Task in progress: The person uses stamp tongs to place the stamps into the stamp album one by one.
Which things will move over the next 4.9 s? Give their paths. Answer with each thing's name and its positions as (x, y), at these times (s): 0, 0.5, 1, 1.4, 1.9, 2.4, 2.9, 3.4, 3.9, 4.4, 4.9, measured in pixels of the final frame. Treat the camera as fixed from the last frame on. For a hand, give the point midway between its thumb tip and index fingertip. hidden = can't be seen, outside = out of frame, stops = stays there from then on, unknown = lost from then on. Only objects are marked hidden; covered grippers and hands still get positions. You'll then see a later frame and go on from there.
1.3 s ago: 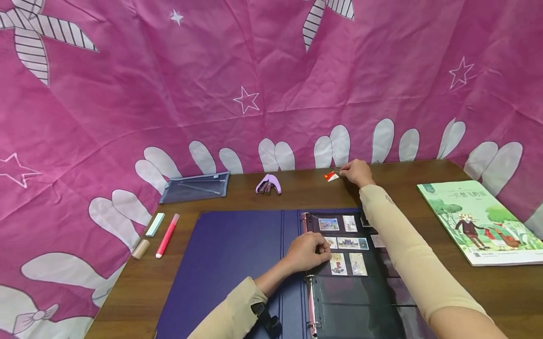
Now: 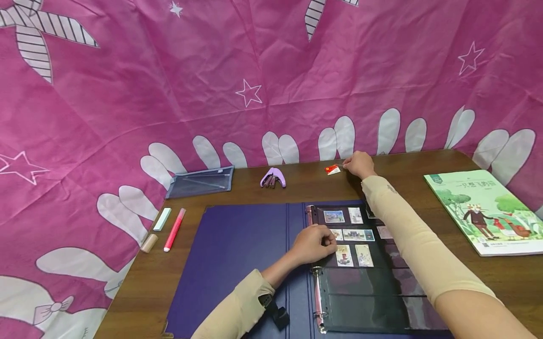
red and white postage stamp: (333, 169) (331, 166) (342, 167) (364, 187) (376, 218) (385, 238) (385, 237) (386, 242) (389, 246) (389, 244) (391, 248)
metal stamp tongs: (342, 164) (342, 161) (355, 160) (379, 180) (390, 212) (398, 233) (398, 232) (402, 237) (403, 240) (404, 240) (406, 244)
right hand: (342, 166) (342, 161) (356, 161) (382, 182) (392, 213) (400, 233) (400, 233) (403, 238) (405, 242) (406, 241) (407, 247)

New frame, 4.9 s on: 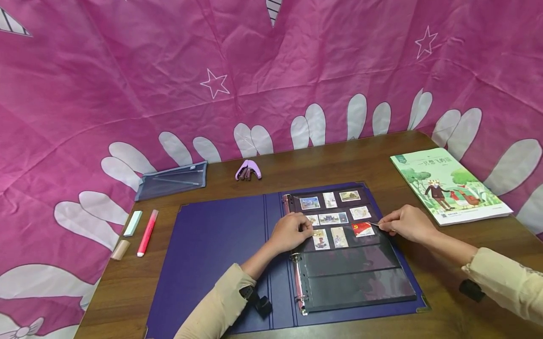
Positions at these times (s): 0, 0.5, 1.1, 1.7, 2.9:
metal stamp tongs: (377, 224) (377, 225) (375, 223) (373, 222) (366, 194)
right hand: (377, 227) (379, 227) (377, 223) (372, 222) (367, 195)

